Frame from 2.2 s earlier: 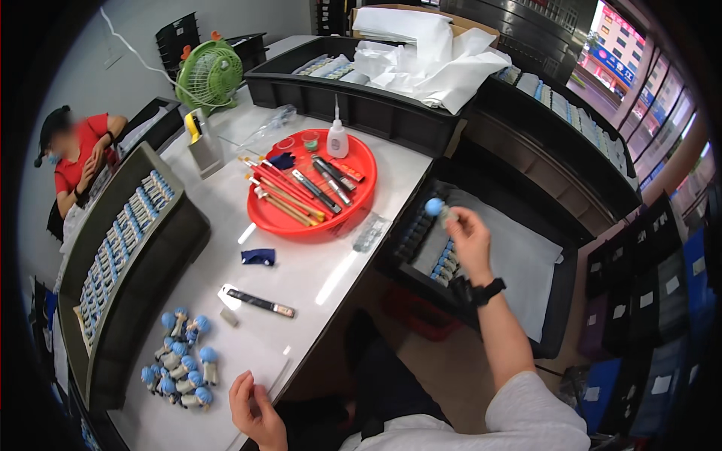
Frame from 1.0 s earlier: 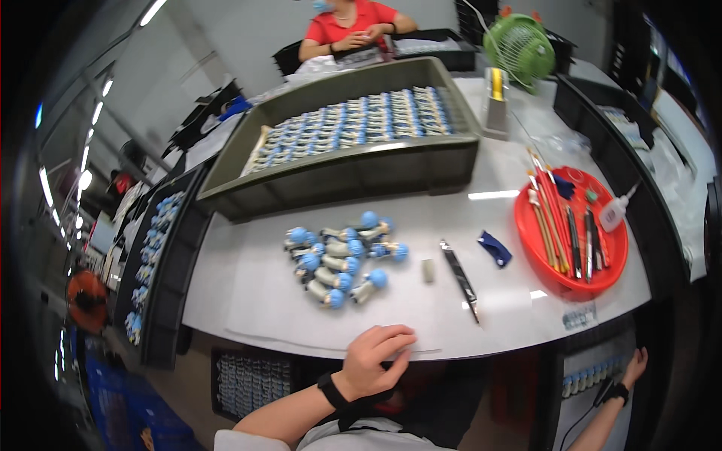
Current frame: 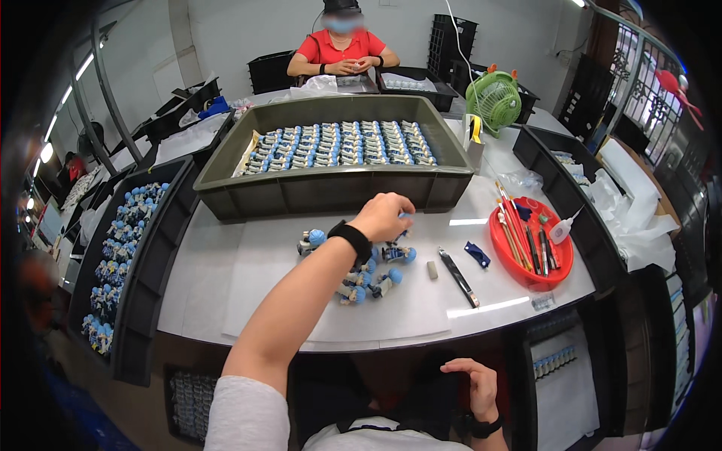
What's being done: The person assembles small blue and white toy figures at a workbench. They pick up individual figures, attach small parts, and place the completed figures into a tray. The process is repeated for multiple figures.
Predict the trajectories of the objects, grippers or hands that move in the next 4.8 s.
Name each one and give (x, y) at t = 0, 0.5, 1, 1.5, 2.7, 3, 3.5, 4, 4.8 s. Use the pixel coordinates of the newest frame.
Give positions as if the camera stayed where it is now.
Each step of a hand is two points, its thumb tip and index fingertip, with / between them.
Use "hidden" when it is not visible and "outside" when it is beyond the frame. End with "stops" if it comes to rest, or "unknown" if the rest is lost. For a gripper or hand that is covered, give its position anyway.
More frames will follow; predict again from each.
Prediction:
blue-haired toy figure: (403, 221) (379, 322) (413, 377) (414, 380) (383, 329) (391, 337) (393, 339) stops
left hand: (411, 223)/(410, 213) (365, 304)/(376, 294) (415, 375)/(424, 339) (422, 381)/(427, 337) (368, 315)/(378, 305) (375, 323)/(386, 310) (377, 322)/(389, 312) stops
right hand: (476, 375)/(450, 368) (437, 363)/(412, 341) (469, 333)/(414, 309) (466, 340)/(417, 312) (417, 350)/(395, 333) (412, 348)/(392, 338) (411, 352)/(396, 341) (415, 352)/(401, 340) (409, 358)/(403, 339)

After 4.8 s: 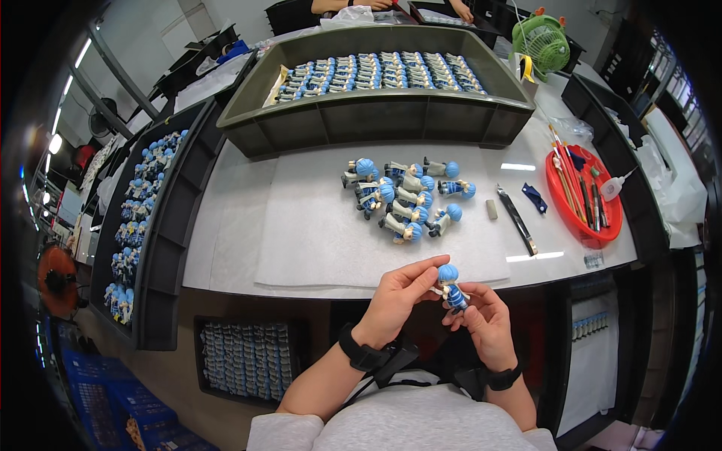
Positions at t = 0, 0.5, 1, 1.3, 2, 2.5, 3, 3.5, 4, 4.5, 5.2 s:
blue-haired toy figure: (452, 288) (452, 289) (449, 288) (468, 273) (460, 281) (461, 282) (460, 282) (457, 285) (455, 279) (465, 273) (467, 275)
red-handled paintbrush: hidden hidden hidden hidden (563, 155) (563, 155) (564, 154) (623, 153) (621, 155) (570, 290) (527, 307)
left hand: (433, 271)/(446, 258) (440, 280)/(447, 264) (440, 278)/(447, 260) (458, 275)/(462, 253) (449, 283)/(452, 263) (450, 285)/(454, 263) (450, 285)/(455, 264) (447, 288)/(452, 266) (443, 281)/(447, 256) (452, 275)/(458, 253) (455, 284)/(461, 261)
right hand: (465, 310)/(458, 286) (464, 309)/(463, 285) (476, 303)/(484, 273) (576, 219)/(581, 202) (564, 185)/(564, 180) (564, 182)/(563, 183) (566, 171)/(564, 170) (620, 145)/(619, 151) (619, 144)/(615, 154) (549, 279)/(544, 277) (497, 290)/(498, 290)

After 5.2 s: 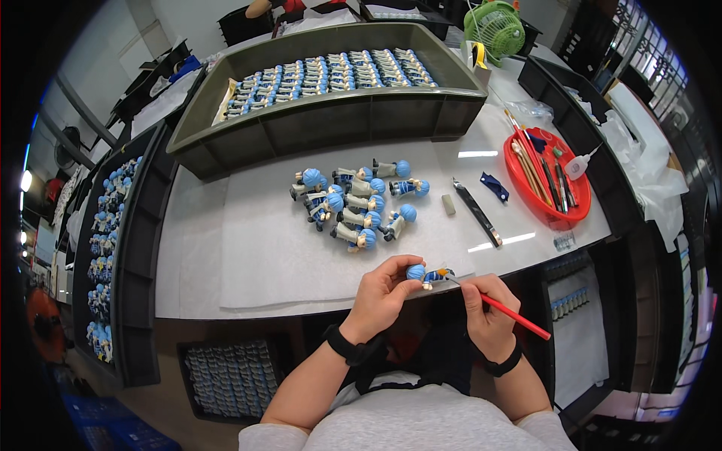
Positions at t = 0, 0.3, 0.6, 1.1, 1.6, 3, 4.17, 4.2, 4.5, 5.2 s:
red-handled paintbrush: (494, 303) (488, 308) (537, 291) (609, 164) (521, 135) hidden hidden hidden hidden hidden
left hand: (419, 286)/(421, 261) (418, 285)/(422, 262) (416, 282)/(420, 260) (412, 286)/(416, 262) (411, 285)/(415, 262) (408, 268)/(418, 253) (413, 278)/(422, 254) (414, 279)/(422, 254) (413, 281)/(423, 253) (407, 274)/(415, 253)
right hand: (460, 289)/(462, 289) (456, 288)/(459, 288) (518, 274)/(519, 275) (613, 157)/(611, 143) (518, 148)/(523, 144) (445, 291)/(431, 280) (435, 299)/(446, 274) (435, 300)/(447, 274) (433, 303)/(450, 276) (426, 294)/(443, 265)

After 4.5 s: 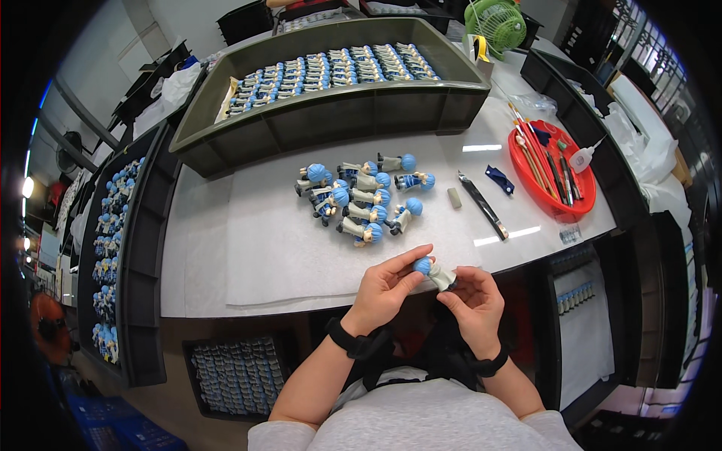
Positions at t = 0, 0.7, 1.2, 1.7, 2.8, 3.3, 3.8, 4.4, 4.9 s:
blue-haired toy figure: (434, 273) (430, 268) (534, 253) (596, 292) hidden (592, 284) (592, 284) (592, 284) hidden
white liner sheet: (584, 334) (584, 334) (584, 334) (584, 334) (584, 334) (572, 338) (562, 338) (564, 337) (586, 307)
left hand: (420, 275)/(429, 246) (414, 268)/(422, 247) (400, 274)/(402, 252) (378, 282)/(383, 266) (405, 280)/(411, 267) (395, 272)/(398, 258) (382, 267)/(384, 255) (385, 272)/(388, 259) (491, 322)/(501, 318)
right hand: (440, 297)/(457, 269) (433, 288)/(450, 258) (552, 263)/(556, 248) (597, 296)/(602, 295) (608, 289)/(598, 284) (573, 387)/(576, 387) (553, 390)/(565, 396) (569, 391)/(570, 393) (598, 282)/(607, 277)

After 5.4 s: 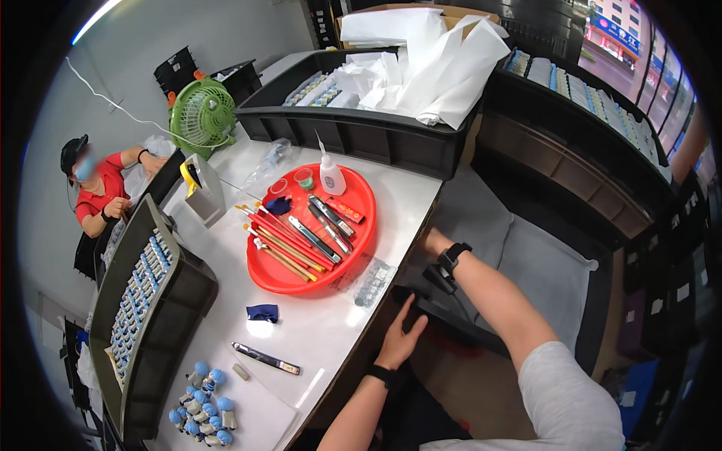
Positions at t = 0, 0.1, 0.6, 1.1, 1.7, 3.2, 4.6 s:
blue-haired toy figure: (175, 416) (175, 416) (175, 416) (175, 416) (175, 416) (175, 416) outside
white liner sheet: (465, 231) (459, 242) (459, 251) (450, 248) (454, 253) (494, 278) (494, 278)
left hand: (422, 318)/(408, 296) (414, 300)/(402, 286) (384, 293)/(373, 287) (376, 299)/(366, 292) (379, 303)/(371, 293) (400, 302)/(390, 293) outside/(199, 437)
right hand: (403, 231)/(396, 223) (429, 225)/(422, 218) (515, 235)/(515, 223) (474, 218)/(486, 206) (509, 210)/(502, 221) (495, 272)/(498, 278) outside/(238, 442)

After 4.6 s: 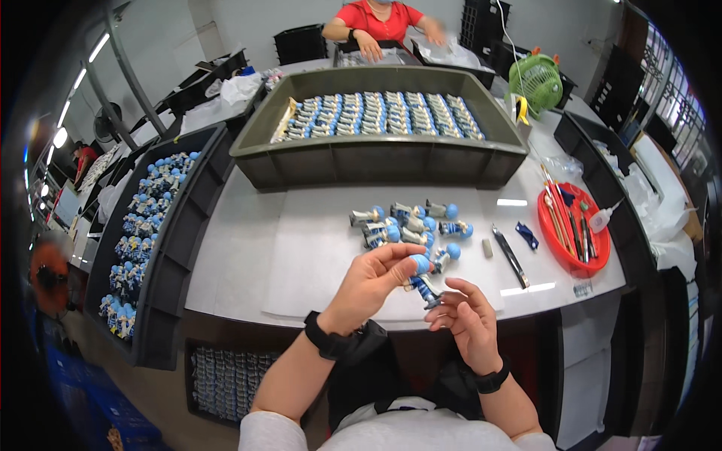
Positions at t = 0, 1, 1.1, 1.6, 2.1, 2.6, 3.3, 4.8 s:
blue-haired toy figure: (424, 280) (445, 314) (444, 316) (437, 313) (462, 302) (462, 304) (465, 304) (471, 310)
small gray and red sanding block: (487, 248) (487, 248) (487, 248) (487, 248) (488, 244) (492, 293) (481, 292) (479, 294)
left hand: (413, 258)/(422, 247) (434, 304)/(440, 288) (434, 305)/(439, 289) (441, 319)/(441, 292) (467, 316)/(461, 296) (469, 321)/(461, 297) (471, 317)/(462, 296) (479, 325)/(466, 302)
right hand: (454, 308)/(449, 285) (447, 340)/(465, 308) (446, 341)/(467, 308) (482, 313)/(491, 286) (489, 252)/(487, 240) (495, 297)/(497, 284) (484, 295)/(490, 288) (483, 294)/(496, 293)

